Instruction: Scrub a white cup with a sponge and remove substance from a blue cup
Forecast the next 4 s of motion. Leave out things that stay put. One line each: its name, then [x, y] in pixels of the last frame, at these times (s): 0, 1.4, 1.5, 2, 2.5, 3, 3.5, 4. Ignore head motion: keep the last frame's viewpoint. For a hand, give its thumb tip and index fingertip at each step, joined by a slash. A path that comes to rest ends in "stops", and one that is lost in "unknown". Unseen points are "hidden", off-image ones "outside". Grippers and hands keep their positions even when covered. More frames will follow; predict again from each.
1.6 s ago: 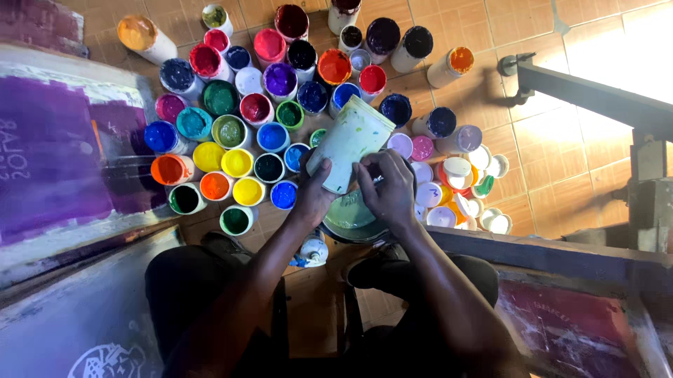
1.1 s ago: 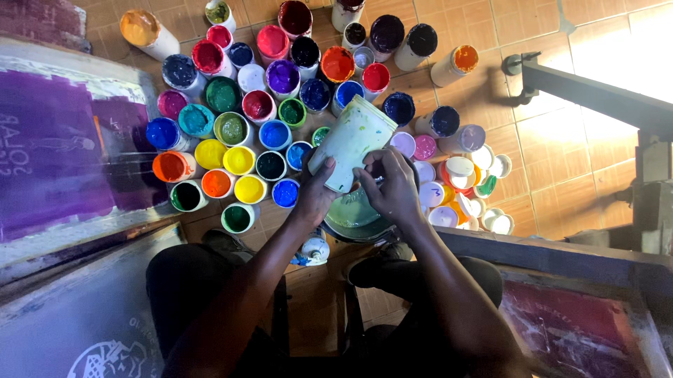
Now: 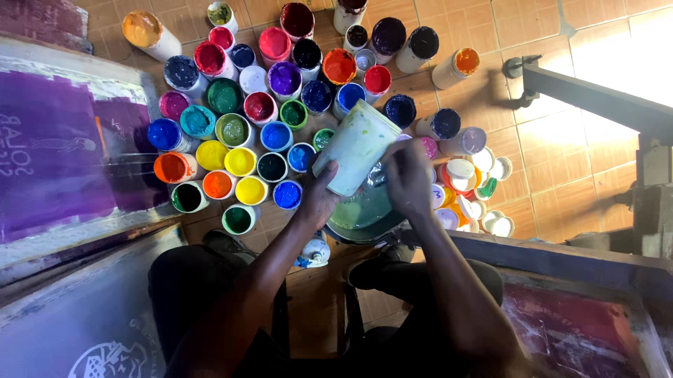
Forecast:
left hand: [336, 156]/[326, 151] [346, 165]/[327, 149] [345, 164]/[326, 149] [347, 164]/[326, 149] [360, 182]/[326, 149] [358, 184]/[322, 152] [359, 185]/[323, 154] [359, 191]/[322, 158]
right hand: [384, 158]/[387, 154] [383, 155]/[396, 150] [379, 156]/[395, 149] [373, 163]/[395, 150] [386, 149]/[402, 152] [387, 150]/[396, 150] [396, 145]/[397, 152] [390, 145]/[398, 158]

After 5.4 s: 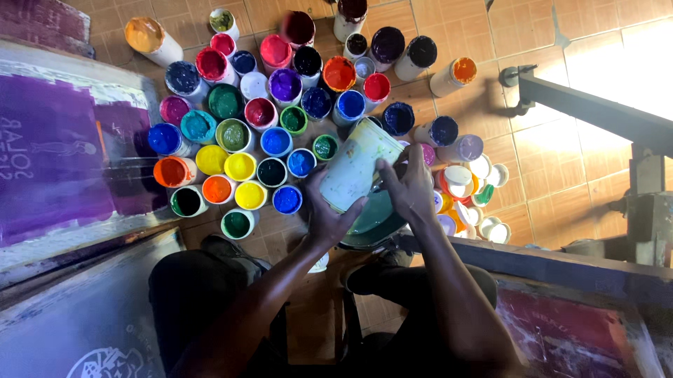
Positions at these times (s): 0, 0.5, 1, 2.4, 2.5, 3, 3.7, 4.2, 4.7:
white cup with lime green paint: [361, 165] [357, 164] [349, 180] [347, 172] [347, 172] [347, 171] [342, 225] [354, 197] [369, 217]
left hand: [364, 200]/[326, 171] [345, 182]/[325, 159] [314, 172]/[335, 172] [311, 165]/[338, 172] [310, 165]/[339, 172] [309, 167]/[339, 172] [324, 177]/[344, 181] [330, 170]/[355, 177] [347, 180]/[360, 174]
right hand: [380, 164]/[395, 161] [406, 141]/[405, 158] [367, 181]/[366, 165] [387, 183]/[376, 186] [382, 186]/[374, 188] [370, 190]/[368, 194] [375, 194]/[371, 197] [368, 192]/[365, 194] [369, 203]/[372, 197]

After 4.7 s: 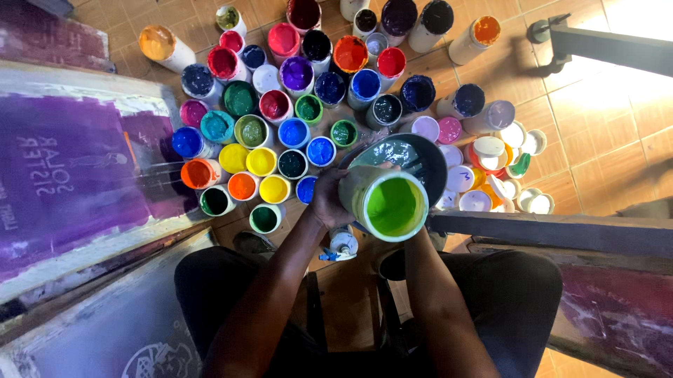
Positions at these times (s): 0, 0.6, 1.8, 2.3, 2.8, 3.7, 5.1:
white cup with lime green paint: [385, 201] [379, 169] [381, 154] [396, 159] [387, 153] [397, 159] [395, 148]
dark sponge: hidden hidden [403, 179] [388, 198] [362, 200] [447, 170] [420, 160]
left hand: [357, 164]/[371, 156] [340, 156]/[360, 152] [340, 156]/[367, 161] [353, 159]/[370, 169] [347, 157]/[365, 160] [372, 180]/[383, 162] [379, 182]/[363, 145]
right hand: [388, 188]/[391, 182] [395, 190]/[403, 166] [398, 183]/[406, 170] [395, 196]/[387, 186] [375, 201]/[364, 194] [438, 179]/[458, 152] [428, 172]/[420, 159]

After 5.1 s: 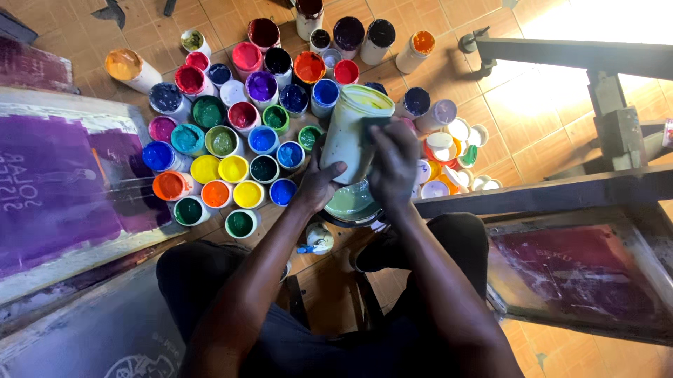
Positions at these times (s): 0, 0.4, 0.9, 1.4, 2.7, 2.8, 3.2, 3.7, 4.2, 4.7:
white cup with lime green paint: [355, 133] [354, 129] [341, 119] [341, 125] [348, 122] [353, 117] [341, 128] [341, 132] [332, 149] [338, 157]
dark sponge: [373, 129] [387, 121] [331, 166] [355, 132] [349, 137] [337, 140] [407, 117] [416, 130] [380, 159] [380, 155]
left hand: [345, 163]/[328, 134] [344, 160]/[326, 132] [303, 136]/[327, 136] [305, 134]/[333, 130] [323, 145]/[315, 120] [324, 146]/[314, 120] [312, 143]/[311, 115] [298, 126]/[317, 122] [296, 130]/[300, 113] [306, 131]/[309, 119]
right hand: [381, 139]/[373, 128] [387, 134]/[384, 119] [343, 174]/[323, 170] [363, 138]/[358, 126] [350, 147]/[356, 127] [341, 150]/[342, 134] [409, 121]/[408, 120] [433, 121]/[415, 115] [369, 167]/[381, 165] [377, 153]/[385, 148]

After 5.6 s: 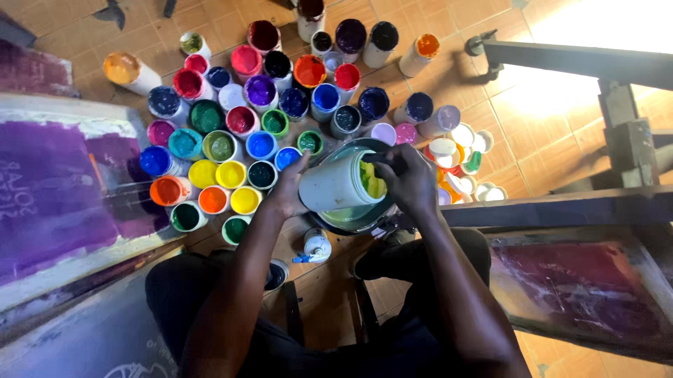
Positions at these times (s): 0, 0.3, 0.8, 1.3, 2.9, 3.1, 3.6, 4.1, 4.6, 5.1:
white cup with lime green paint: [342, 181] [344, 167] [344, 185] [331, 169] [180, 279] [189, 261] [204, 240] [227, 228] stops
dark sponge: [376, 163] [386, 161] [373, 168] [402, 133] [319, 183] [316, 182] [315, 190] [329, 188] [373, 197] [384, 187]
left hand: [313, 150]/[333, 164] [318, 155]/[316, 133] [324, 155]/[339, 180] [302, 148]/[322, 164] [206, 258]/[195, 253] [187, 242]/[197, 240] [197, 234]/[212, 235] [213, 230]/[232, 230] [187, 163]/[195, 164] [253, 174]/[249, 166]
right hand: [378, 165]/[389, 157] [384, 166]/[394, 163] [376, 165]/[371, 168] [413, 130]/[407, 125] [324, 172]/[321, 177] [320, 175]/[318, 185] [316, 186]/[314, 194] [332, 184]/[332, 191] [372, 187]/[374, 190] [376, 186]/[385, 177]

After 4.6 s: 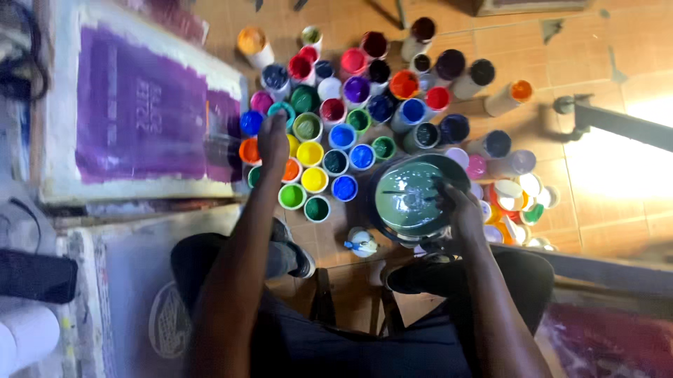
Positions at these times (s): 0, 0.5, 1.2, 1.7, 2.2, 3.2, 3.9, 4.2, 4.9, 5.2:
dark sponge: [442, 193] [455, 187] [414, 170] [431, 159] [417, 161] [409, 162] [409, 164] [407, 165] [419, 193] [380, 176]
left hand: [279, 118]/[282, 122] [349, 140]/[343, 134] [396, 167]/[391, 163] [327, 108]/[322, 101] [293, 85]/[291, 82] [241, 75]/[238, 69] [237, 75]/[234, 67] [240, 76]/[238, 69] [219, 82]/[216, 75] [205, 84]/[202, 77]
right hand: [444, 184]/[444, 188] [449, 184]/[459, 179] [416, 159]/[415, 161] [435, 138]/[432, 152] [418, 150]/[420, 144] [413, 161]/[413, 146] [411, 162]/[412, 154] [410, 163]/[408, 153] [419, 193]/[420, 188] [373, 184]/[371, 173]

